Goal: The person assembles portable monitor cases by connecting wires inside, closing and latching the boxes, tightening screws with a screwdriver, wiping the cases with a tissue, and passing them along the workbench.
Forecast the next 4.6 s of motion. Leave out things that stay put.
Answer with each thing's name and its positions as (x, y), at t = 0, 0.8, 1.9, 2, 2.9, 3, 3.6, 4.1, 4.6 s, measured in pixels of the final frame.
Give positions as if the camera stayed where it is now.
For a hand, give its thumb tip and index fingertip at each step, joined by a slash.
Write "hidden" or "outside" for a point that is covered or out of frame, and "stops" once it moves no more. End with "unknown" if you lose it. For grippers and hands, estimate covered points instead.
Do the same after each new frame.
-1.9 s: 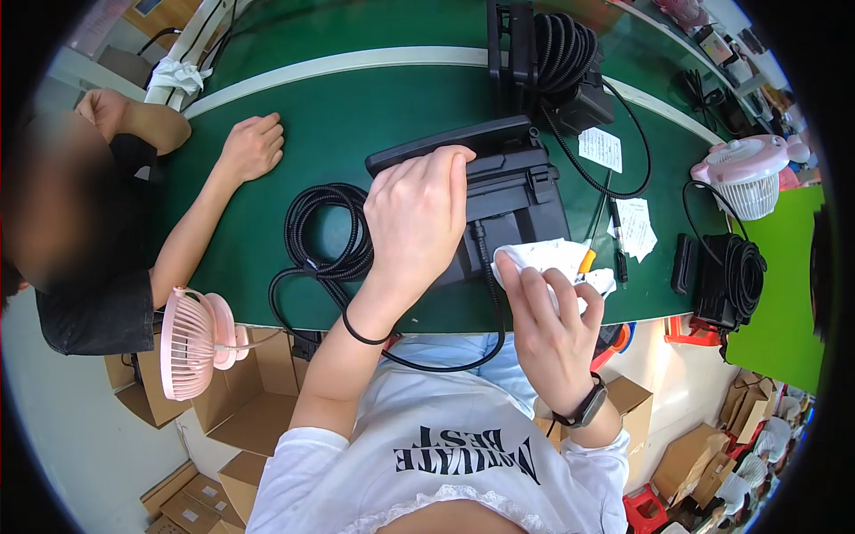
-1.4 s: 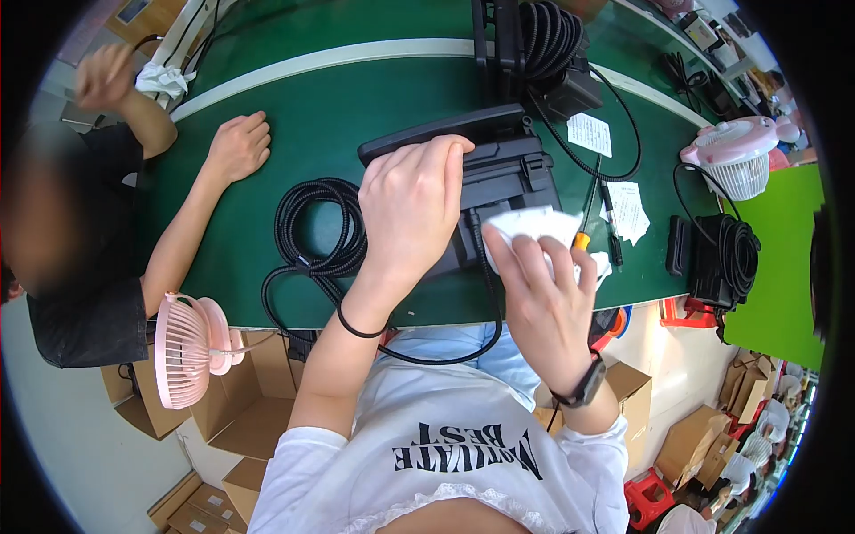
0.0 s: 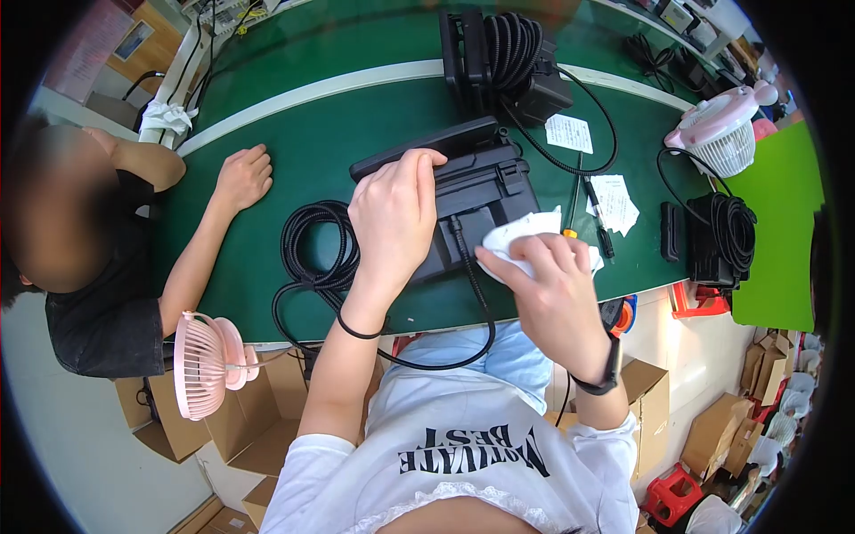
black case with hinged panel: (454, 198) (454, 198) (465, 205) (454, 203) (418, 305) (418, 304) (403, 257) (399, 251) (381, 259)
crumpled white tissue: (524, 236) (651, 203) (666, 164) stops
yellow-handled screwdriver: (570, 227) (570, 227) (570, 227) (570, 227) (570, 227) (570, 227) (571, 241) (572, 266) (575, 278)
left hand: (427, 157)/(435, 159) (428, 155)/(436, 158) (437, 188)/(447, 183) (418, 192)/(429, 186) (415, 386)/(411, 423) (402, 378)/(368, 400) (352, 297)/(300, 240) (345, 283)/(302, 233) (297, 288)/(292, 236)
right hand: (528, 282)/(493, 250) (690, 225)/(679, 187) (513, 363)/(511, 349) (543, 341)/(548, 324) (509, 343)/(528, 288) (506, 340)/(523, 289) (549, 275)/(557, 252) (564, 299)/(572, 284) (573, 305)/(573, 284)

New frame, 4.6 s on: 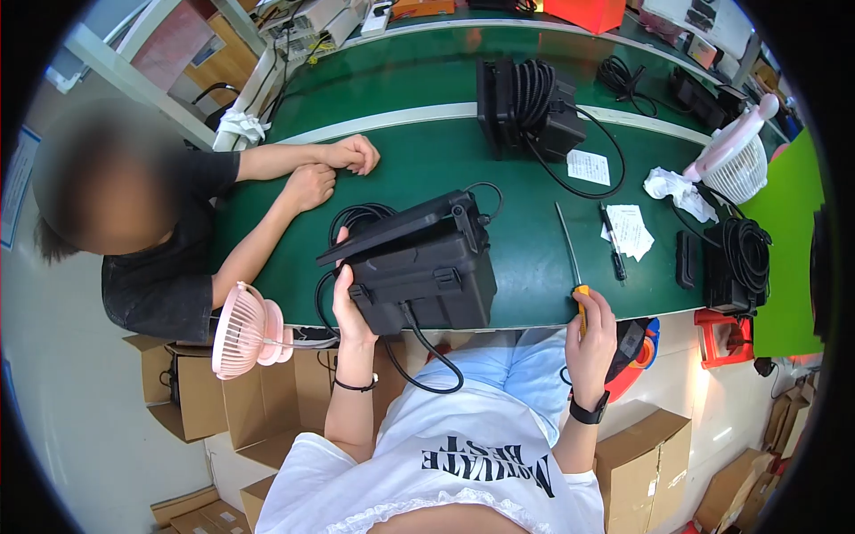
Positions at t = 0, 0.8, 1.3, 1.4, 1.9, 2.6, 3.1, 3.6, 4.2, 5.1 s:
black case with hinged panel: (417, 264) (455, 299) (461, 282) (463, 283) (467, 284) (438, 302) (440, 329) (423, 314) (441, 338) (441, 330)
left hand: (343, 265)/(345, 229) (382, 279)/(383, 240) (386, 265)/(436, 274) (387, 266)/(437, 273) (384, 266)/(428, 266) (319, 316)/(356, 263) (352, 294)/(374, 252) (331, 339)/(327, 258) (356, 288)/(388, 246) (361, 323)/(374, 245)
right hand: (582, 317)/(582, 296) (541, 263)/(534, 254) (531, 226)/(535, 240) (531, 228)/(534, 242) (542, 236)/(538, 242) (542, 284)/(538, 290) (519, 314)/(537, 294) (518, 317)/(534, 311) (509, 359)/(538, 318) (538, 360)/(560, 339)

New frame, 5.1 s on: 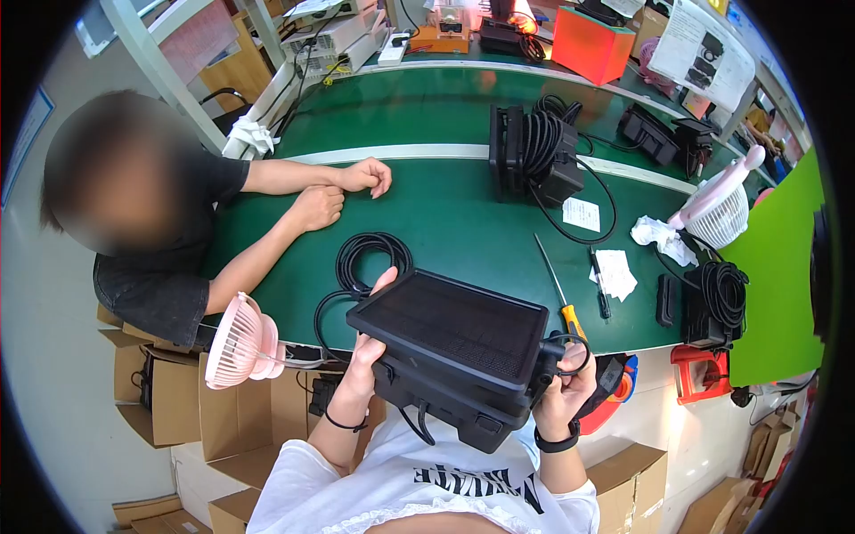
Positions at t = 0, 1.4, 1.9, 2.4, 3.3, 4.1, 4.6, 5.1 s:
black case with hinged panel: (452, 354) (380, 222) (382, 221) (367, 214) (314, 208) stops
black case with hinged panel: (534, 158) (534, 158) (534, 158) (534, 158) (534, 158) (530, 150) (502, 197) (532, 283)
yellow-handled screwdriver: (565, 307) (567, 303) (567, 302) (571, 302) (574, 303) (596, 326) (618, 329) (605, 302)
coiled black cable: (541, 143) (541, 143) (541, 143) (541, 143) (541, 143) (538, 141) (510, 199) (521, 322)
left hand: (382, 342)/(389, 272) (329, 216)/(317, 217) (327, 217)/(335, 221) (313, 221)/(321, 224) (292, 243)/(274, 238) (521, 166)/(488, 151) (466, 203)/(445, 166) (484, 306)/(502, 248)
right hand: (540, 382)/(557, 365) (570, 314)/(573, 300) (572, 314)/(576, 299) (574, 313)/(580, 299) (574, 315)/(579, 300) (593, 344)/(602, 326) (602, 338)/(611, 326) (595, 307)/(598, 292)

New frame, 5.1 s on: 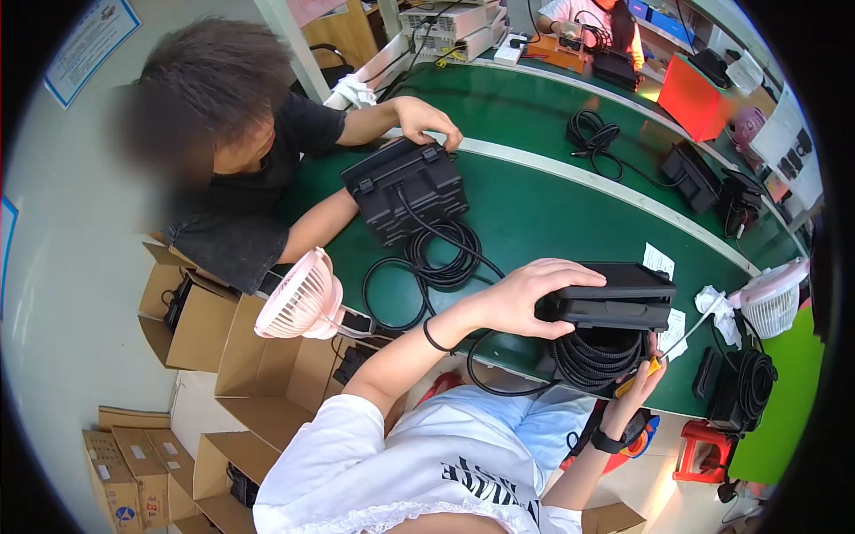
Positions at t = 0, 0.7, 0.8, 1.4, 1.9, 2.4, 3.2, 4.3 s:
black case with hinged panel: (604, 320) (600, 321) (600, 325) (594, 326) (583, 317) (580, 318) (579, 320) (575, 325)
yellow-handled screwdriver: (660, 358) (651, 361) (648, 363) (653, 364) (645, 364) (642, 366) (640, 370) (660, 281)
coiled black cable: (598, 356) (596, 353) (596, 353) (596, 353) (596, 353) (492, 254) (433, 243) (433, 243)
white battery with red wires: hidden hidden hidden hidden hidden (566, 291) (580, 302) (549, 360)
left hand: (567, 332)/(600, 282) (465, 229)/(464, 219) (468, 221)/(469, 212) (556, 317)/(559, 257) (588, 358)/(616, 305) (495, 315)/(474, 264) (561, 384)/(581, 341) (532, 391)/(542, 365)
right hand: (650, 360)/(655, 346) (634, 365)/(644, 352) (634, 366)/(643, 354) (635, 370)/(644, 359) (618, 378)/(634, 357) (614, 381)/(632, 359) (609, 388)/(630, 364) (645, 288)/(641, 275)

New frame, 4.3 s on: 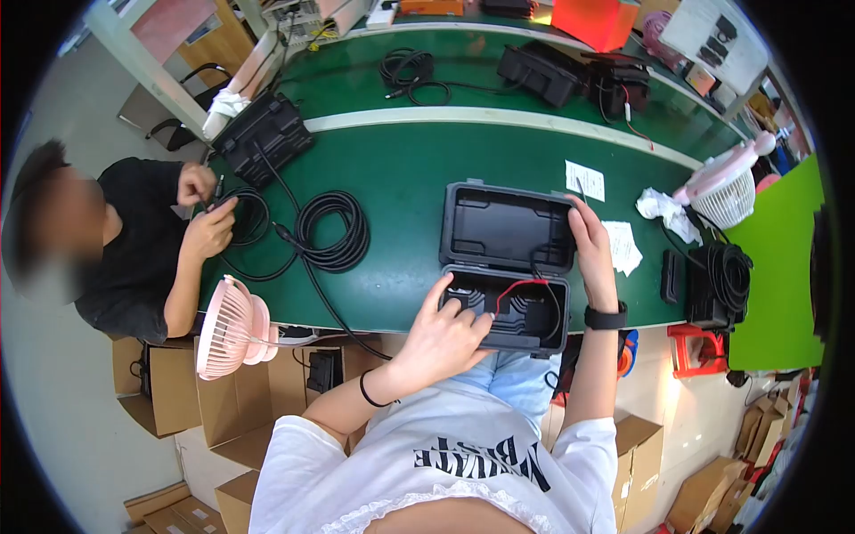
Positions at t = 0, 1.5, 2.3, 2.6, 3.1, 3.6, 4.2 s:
black case with hinged panel: (505, 270) (505, 266) (503, 271) (504, 267) (504, 256) stops
white battery with red wires: (486, 315) (485, 309) (467, 315) (467, 315) hidden hidden hidden
left hand: (481, 351)/(482, 321) (477, 344)/(473, 319) (469, 347)/(436, 338) (476, 341)/(424, 326) (474, 292)/(436, 266) (467, 280)/(448, 245) (476, 278)/(450, 259)
right hand: (572, 210)/(566, 197) (586, 251)/(581, 231) (590, 245)/(584, 225) (588, 247)/(582, 227) (521, 310)/(564, 265) (528, 300)/(568, 261) (539, 286)/(554, 268)

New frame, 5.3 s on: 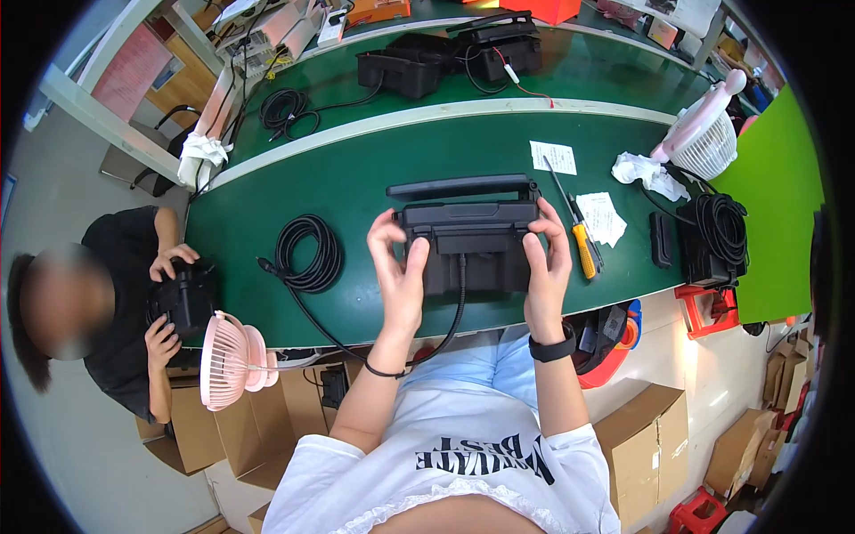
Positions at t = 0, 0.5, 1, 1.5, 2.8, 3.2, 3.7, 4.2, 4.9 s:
black case with hinged panel: (468, 236) (459, 228) (426, 225) (417, 221) (414, 213) (413, 212) (413, 213) (415, 221) (407, 237)
yellow-handled screwdriver: (578, 226) (578, 226) (574, 235) (512, 325) (488, 330) (468, 330) (463, 331) (476, 337) (558, 260)
left hand: (423, 243)/(402, 222) (419, 232)/(388, 191) (441, 227)/(438, 186) (392, 196)/(397, 195) (382, 190)/(390, 188) (383, 190)/(390, 188) (383, 191)/(391, 188) (409, 274)/(397, 204) (380, 278)/(374, 205)
right hand: (525, 236)/(530, 225) (526, 230)/(536, 205) (580, 260)/(587, 237) (524, 357)/(522, 332) (498, 362)/(500, 328) (477, 358)/(474, 328) (475, 359)/(470, 331) (512, 366)/(483, 335) (555, 282)/(565, 252)

